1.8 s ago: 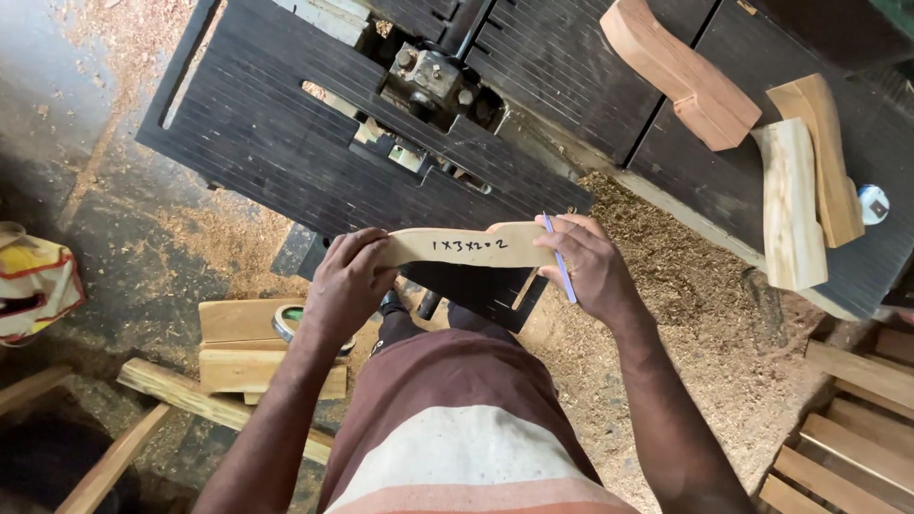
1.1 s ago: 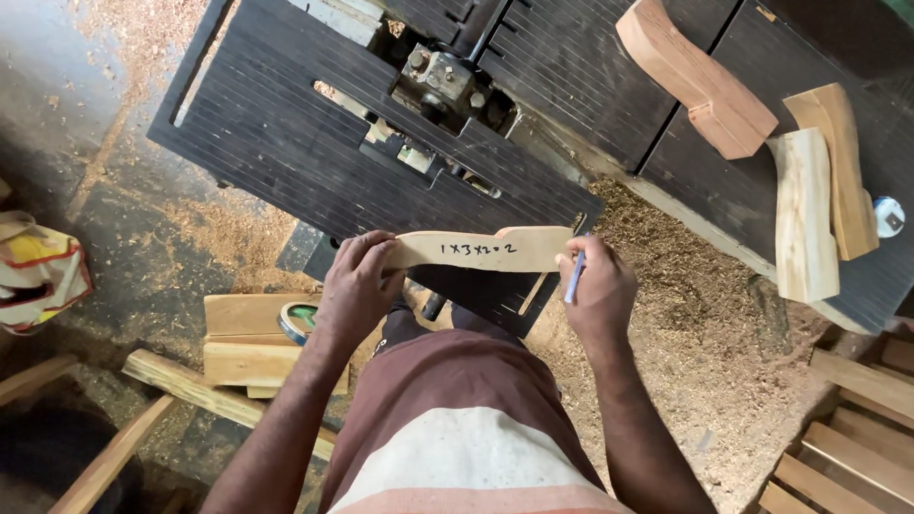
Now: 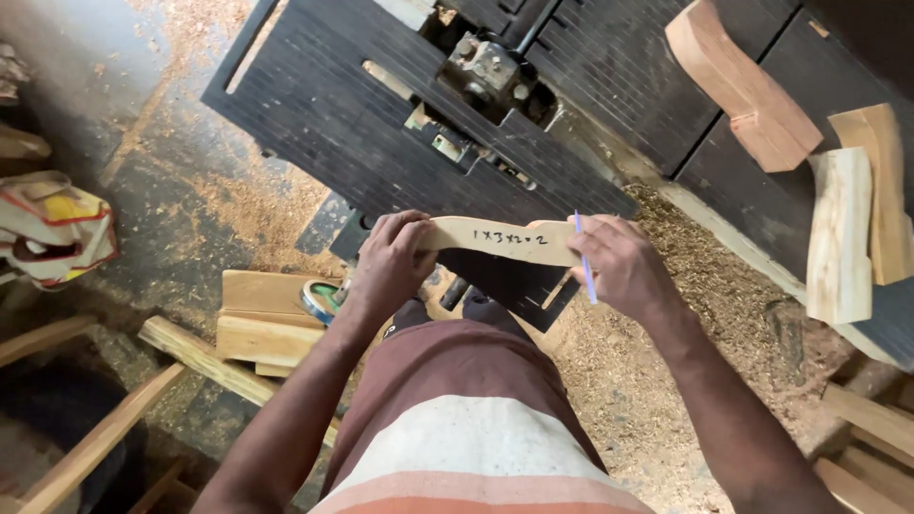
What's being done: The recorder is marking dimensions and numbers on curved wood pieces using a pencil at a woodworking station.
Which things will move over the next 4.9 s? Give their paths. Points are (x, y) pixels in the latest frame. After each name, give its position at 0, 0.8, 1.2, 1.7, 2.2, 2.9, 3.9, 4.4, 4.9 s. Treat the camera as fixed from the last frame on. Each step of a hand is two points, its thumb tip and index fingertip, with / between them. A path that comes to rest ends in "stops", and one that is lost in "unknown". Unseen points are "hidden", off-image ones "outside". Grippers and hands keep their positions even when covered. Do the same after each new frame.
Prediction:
curved cardboard template with writing: (500, 237) (505, 230) (507, 227) (507, 227) (505, 226) (511, 219) stops
blue pen: (584, 257) (591, 250) (591, 245) (591, 243) (590, 243) (594, 236) (590, 226) stops
left hand: (431, 252)/(428, 224) (428, 248)/(430, 220) (431, 248)/(430, 220) (425, 228)/(430, 219) (423, 228)/(428, 200) (436, 231)/(439, 206) (462, 204)/(477, 180) (459, 213)/(472, 188) (428, 202)/(433, 174)
right hand: (571, 268)/(570, 237) (574, 262)/(575, 231) (573, 261)/(575, 226) (575, 260)/(574, 226) (574, 259)/(573, 227) (576, 247)/(576, 225) (574, 242)/(573, 216) (574, 247)/(571, 219) (581, 243)/(577, 217)

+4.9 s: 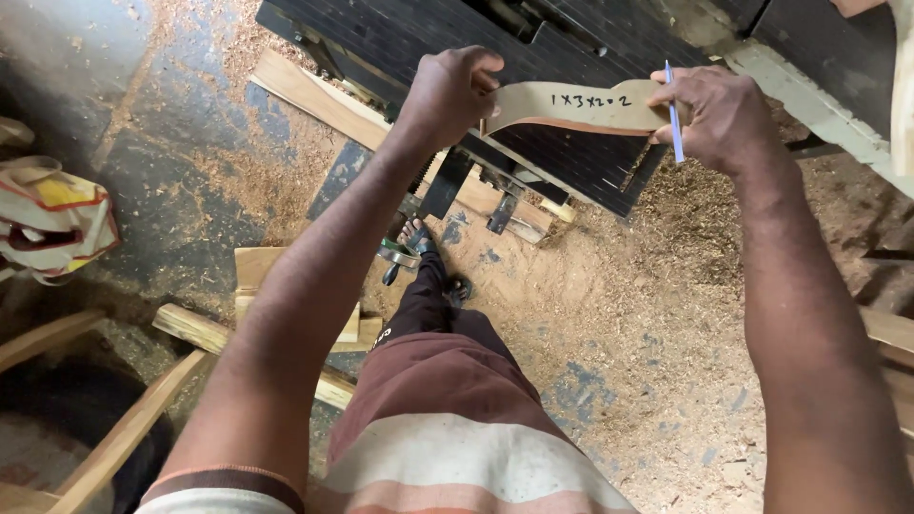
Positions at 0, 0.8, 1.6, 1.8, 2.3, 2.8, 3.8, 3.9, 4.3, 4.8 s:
curved cardboard template with writing: (583, 103) (580, 97) (583, 87) stops
blue pen: (674, 111) (548, 204) (518, 176) (519, 172) stops
left hand: (493, 96)/(498, 63) (484, 98)/(487, 45) (489, 89)/(464, 92) stops
right hand: (656, 136)/(654, 104) (518, 172)/(513, 163) (506, 154)/(514, 148) stops

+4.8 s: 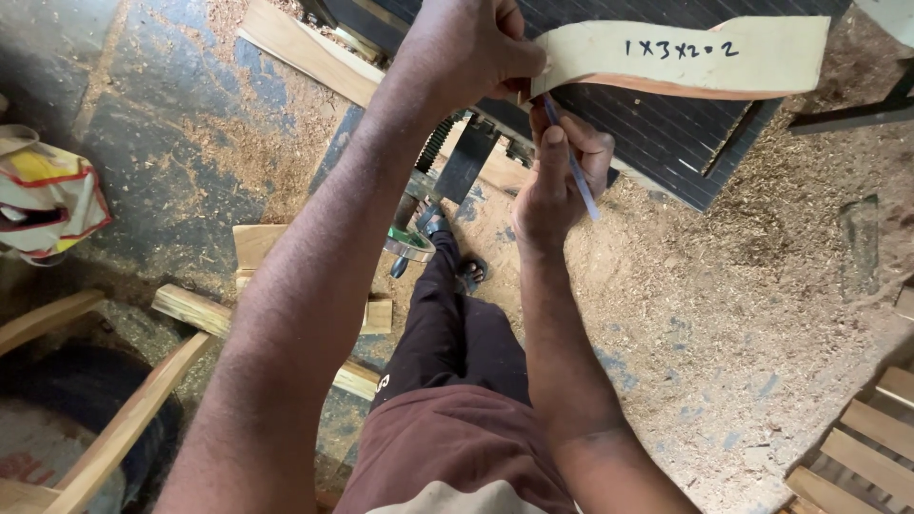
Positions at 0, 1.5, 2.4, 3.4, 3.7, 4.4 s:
curved cardboard template with writing: (674, 51) (661, 28) (667, 33) (669, 32) (670, 37) (666, 44)
blue pen: (573, 160) outside outside outside (574, 2) (607, 21)
curved reddish wood piece: (671, 87) (732, 120) stops
left hand: (540, 49)/(511, 61) (553, 71)/(520, 57) stops
right hand: (559, 135)/(561, 130) (564, 16)/(562, 36) (561, 17)/(560, 40) (559, 21)/(560, 41) (559, 30)/(560, 47) (576, 46)/(570, 62)

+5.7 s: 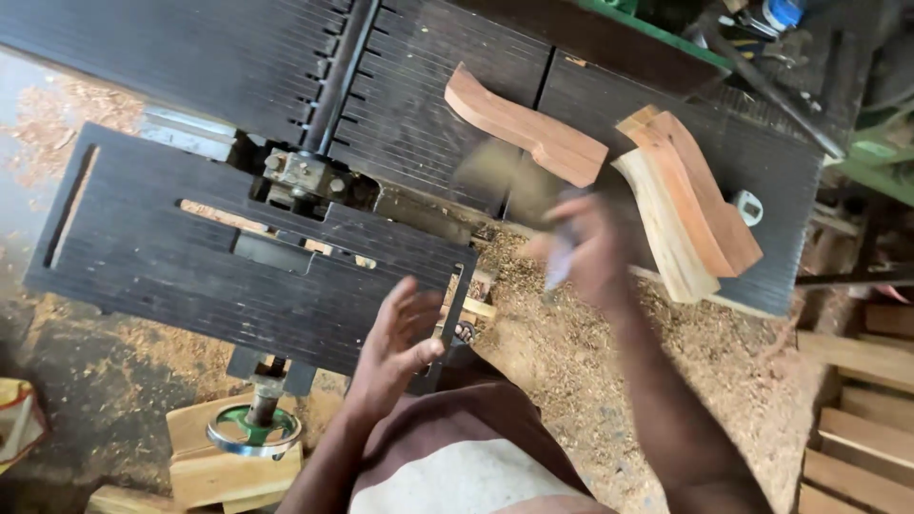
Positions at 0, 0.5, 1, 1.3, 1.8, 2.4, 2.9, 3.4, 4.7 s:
curved cardboard template with writing: (517, 183) (176, 435) (168, 434) (167, 412) (270, 347) (323, 318) (333, 326) stops
blue pen: (558, 261) (563, 141) (414, 303) (413, 291) (356, 373) (418, 329) (424, 327) (438, 332) (428, 325)
curved reddish wood piece: (524, 128) (521, 115) (346, 322) (348, 311) (320, 314) (326, 305) (337, 312) (347, 308) (334, 310)
left hand: (442, 337)/(419, 287) (185, 413)/(184, 391) (177, 414)/(182, 392) (173, 395)/(179, 373) (268, 338)/(288, 326) (277, 344)/(264, 294) (282, 357)/(274, 324) stops
right hand: (548, 231)/(555, 215) (530, 173)/(557, 120) (395, 337)/(380, 311) (389, 313)/(384, 289) (346, 389)/(339, 358) (396, 349)/(397, 321) (402, 349)/(402, 318) (405, 323)/(428, 312) (415, 344)/(408, 314)

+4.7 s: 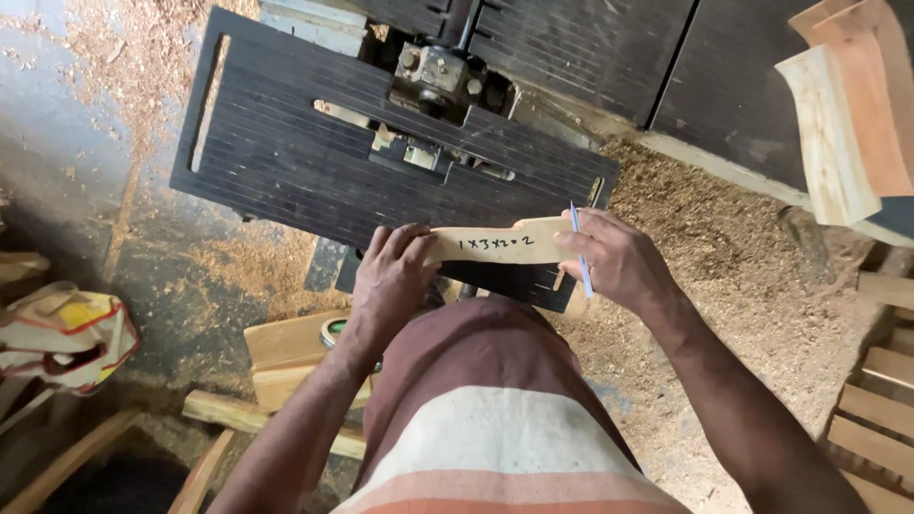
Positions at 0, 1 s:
left hand: (434, 265)/(430, 234) (430, 235)/(438, 213)

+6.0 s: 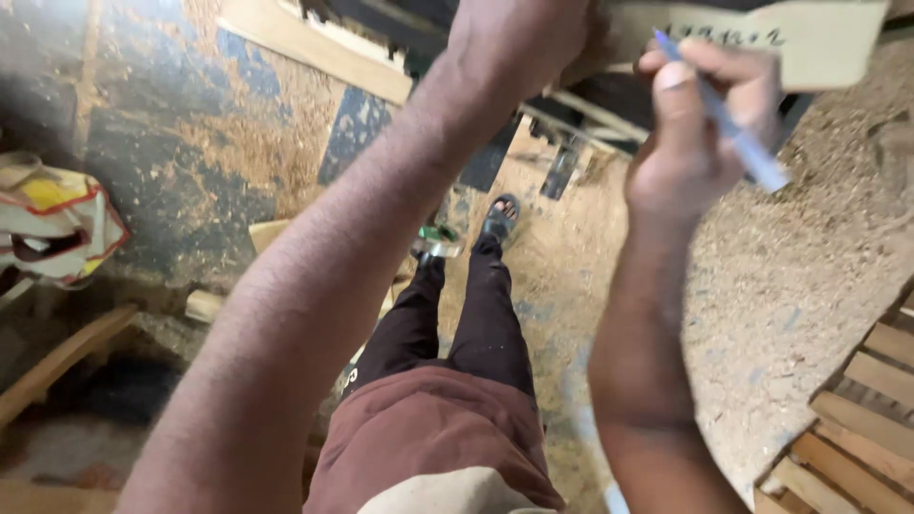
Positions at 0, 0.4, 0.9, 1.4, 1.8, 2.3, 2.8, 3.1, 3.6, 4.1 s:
curved cardboard template with writing: (721, 31) (716, 5) outside outside outside outside outside (671, 28) outside (893, 11)
blue pen: (718, 110) outside outside outside outside outside outside (716, 35) (719, 53) (884, 91)
curved reddish wood piece: hidden hidden outside (574, 2) (574, 6) (574, 4) (582, 6) (627, 14) (634, 58) (557, 37)
left hand: (609, 30)/(592, 4) (626, 13)/outside (583, 38)/(526, 16) (586, 36)/(532, 42) (588, 38)/(532, 42) (585, 38)/(530, 43) (586, 43)/(529, 48) (567, 60)/(512, 67) (643, 55)/(601, 31) (546, 106)/(512, 39)
right hand: (685, 62)/(691, 55) outside outside outside/(586, 6) outside/(589, 6) outside/(587, 7) outside (681, 85)/(668, 10) (667, 52)/(696, 3) (855, 71)/(890, 51)

